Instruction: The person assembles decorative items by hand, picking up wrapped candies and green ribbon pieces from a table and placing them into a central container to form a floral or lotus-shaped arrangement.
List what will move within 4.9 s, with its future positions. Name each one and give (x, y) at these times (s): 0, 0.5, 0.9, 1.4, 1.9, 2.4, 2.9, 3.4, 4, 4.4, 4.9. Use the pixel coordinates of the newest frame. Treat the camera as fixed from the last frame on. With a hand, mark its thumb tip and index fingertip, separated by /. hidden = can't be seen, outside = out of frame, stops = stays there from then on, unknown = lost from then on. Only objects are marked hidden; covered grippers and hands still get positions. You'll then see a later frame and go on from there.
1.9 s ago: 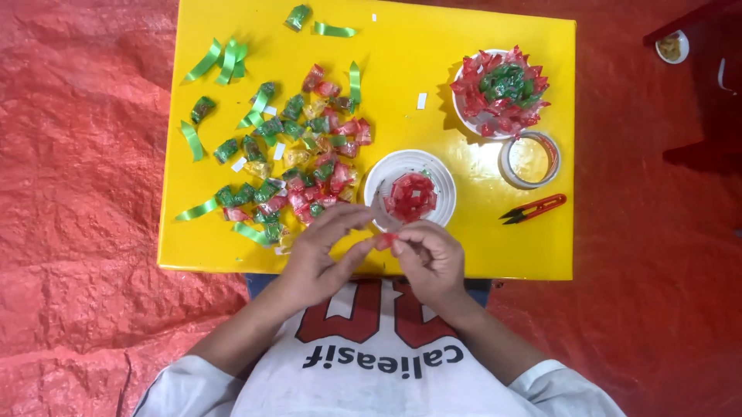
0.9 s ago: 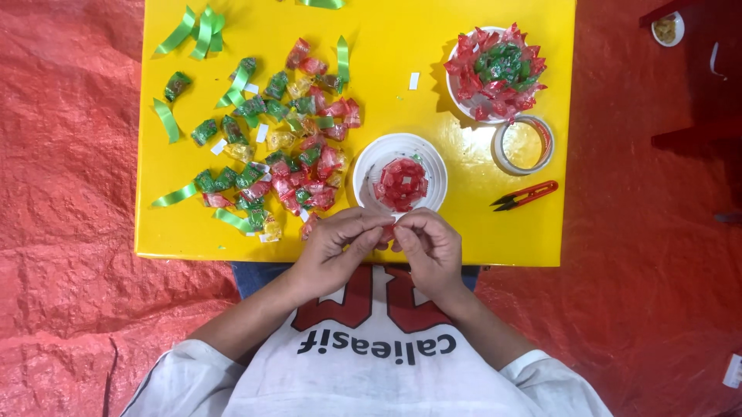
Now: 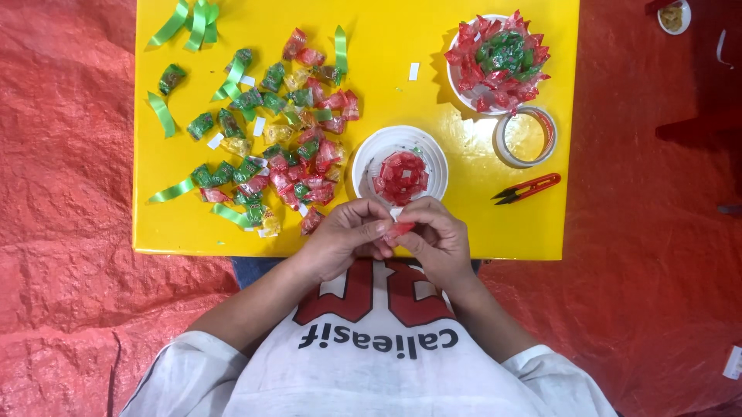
red wrapped candy: (398, 232) (456, 202) (423, 205) (396, 207) (392, 203) (391, 202) (392, 201) hidden hidden hidden hidden
left hand: (387, 223)/(391, 221) (394, 216)/(393, 163) (391, 213)/(406, 158) (374, 211)/(401, 162) (383, 218)/(406, 154) (387, 215)/(406, 157) (388, 211)/(406, 159) (390, 224)/(396, 123) (404, 218)/(421, 154) (399, 211)/(415, 162) (398, 213)/(414, 165)
right hand: (400, 233)/(399, 219) (447, 208)/(456, 195) (415, 208)/(423, 200) (394, 214)/(397, 209) (394, 208)/(396, 203) (393, 205)/(397, 206) (389, 200)/(404, 200) (401, 204)/(415, 199) (401, 207)/(412, 157) (398, 216)/(414, 168) (382, 239)/(419, 160)

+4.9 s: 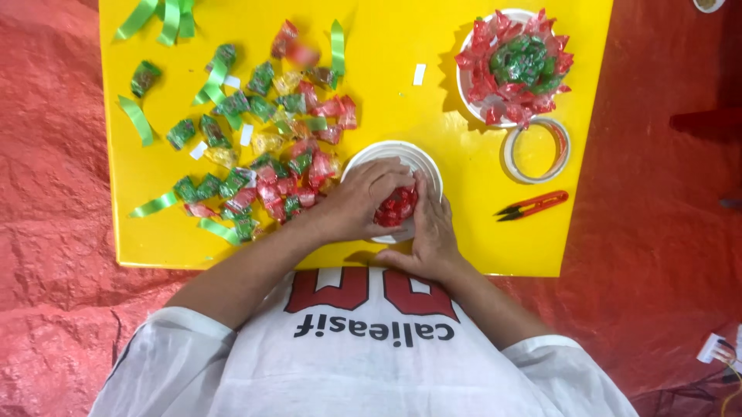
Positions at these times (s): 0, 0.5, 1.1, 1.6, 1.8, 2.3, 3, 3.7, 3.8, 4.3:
red wrapped candy: hidden hidden hidden hidden hidden (240, 176) (349, 256) (359, 277) (360, 277) (431, 247)
left hand: (394, 232)/(413, 185) (398, 233)/(415, 185) (369, 203)/(356, 159) (271, 212)/(276, 195) (270, 204)/(279, 186) (244, 187)/(257, 173) (338, 266)/(354, 251) (362, 289)/(367, 279) (337, 272)/(342, 262) (266, 184)/(260, 177)
right hand: (376, 259)/(420, 177) (376, 258)/(421, 178) (387, 271)/(450, 183) (391, 264)/(458, 184) (392, 260)/(458, 185) (392, 260)/(453, 187) (354, 266)/(360, 243) (365, 273)/(369, 270) (358, 280)/(362, 276) (434, 249)/(436, 241)

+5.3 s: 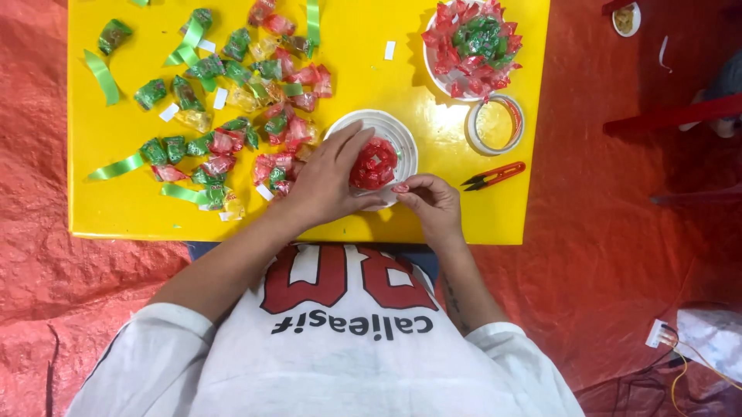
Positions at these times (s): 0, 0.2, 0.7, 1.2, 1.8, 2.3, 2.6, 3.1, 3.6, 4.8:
red wrapped candy: (400, 189) (392, 192) (375, 194) (374, 188) (375, 187) (376, 186) hidden hidden hidden hidden
left hand: (379, 203)/(374, 134) (376, 197)/(380, 137) (360, 202)/(380, 144) (361, 200)/(381, 144) (363, 198)/(381, 144) (364, 202)/(383, 138) (366, 214)/(375, 116) (367, 201)/(389, 134) (367, 203)/(385, 142) (280, 126)/(265, 103)
right hand: (399, 192)/(403, 184) (389, 196)/(394, 189) (374, 200)/(381, 192) (375, 194)/(381, 187) (373, 191)/(383, 190) (375, 190)/(385, 187) (385, 199)/(402, 172) (355, 195)/(384, 119) (355, 202)/(379, 135) (386, 217)/(394, 164)

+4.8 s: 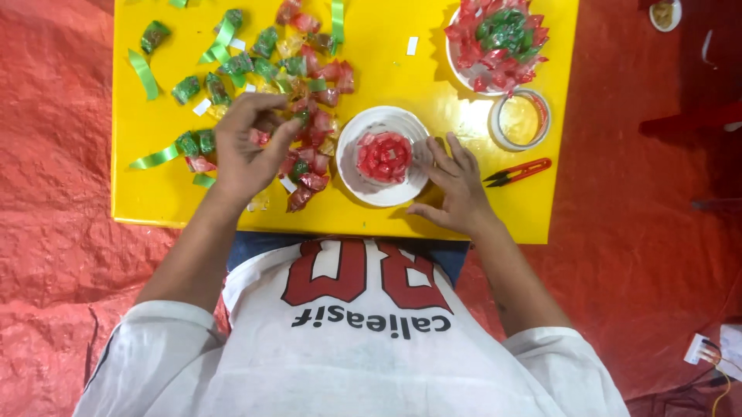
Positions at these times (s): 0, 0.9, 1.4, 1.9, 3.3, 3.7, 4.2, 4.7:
red wrapped candy: (259, 137) (259, 137) (255, 135) (252, 132) (400, 176) (392, 166) (390, 165) (390, 160)
white bowl with red candy flower: (384, 156) (383, 142) (382, 138) (379, 138) (380, 140) (382, 141) stops
left hand: (301, 123)/(287, 101) (258, 153)/(239, 134) (244, 139)/(244, 140) (259, 138)/(265, 131) (376, 181)/(373, 93) (379, 183)/(396, 113) (384, 176)/(397, 117) (387, 172)/(396, 117)
right hand: (403, 214)/(411, 161) (389, 192)/(399, 181) (395, 184)/(402, 176) (382, 203)/(384, 197) (395, 180)/(400, 168) (389, 169)/(391, 159) (390, 165)/(397, 165) (388, 159)/(399, 162)

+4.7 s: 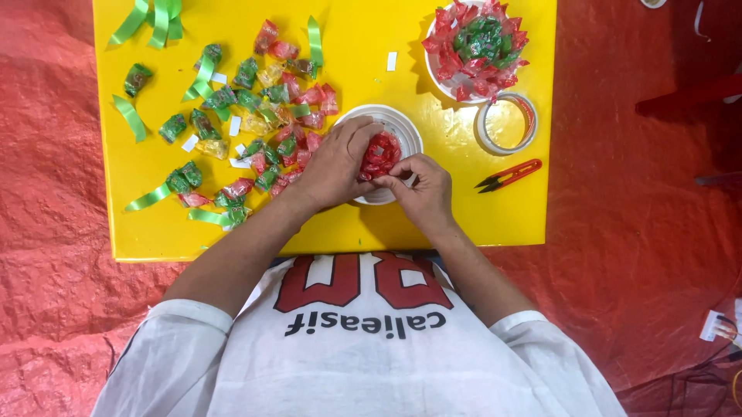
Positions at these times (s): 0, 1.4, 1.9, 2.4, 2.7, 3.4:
red wrapped candy: (238, 188) (238, 188) (238, 188) (238, 188) (238, 188) (275, 195)
left hand: (380, 185)/(383, 131) (231, 173)/(218, 152) (220, 180)/(200, 159) (224, 177)/(216, 167) (207, 176)/(204, 169) (280, 203)/(275, 197)
right hand: (378, 175)/(389, 176) (393, 207)/(401, 199) (361, 218)/(371, 212) (359, 220)/(366, 217) stops

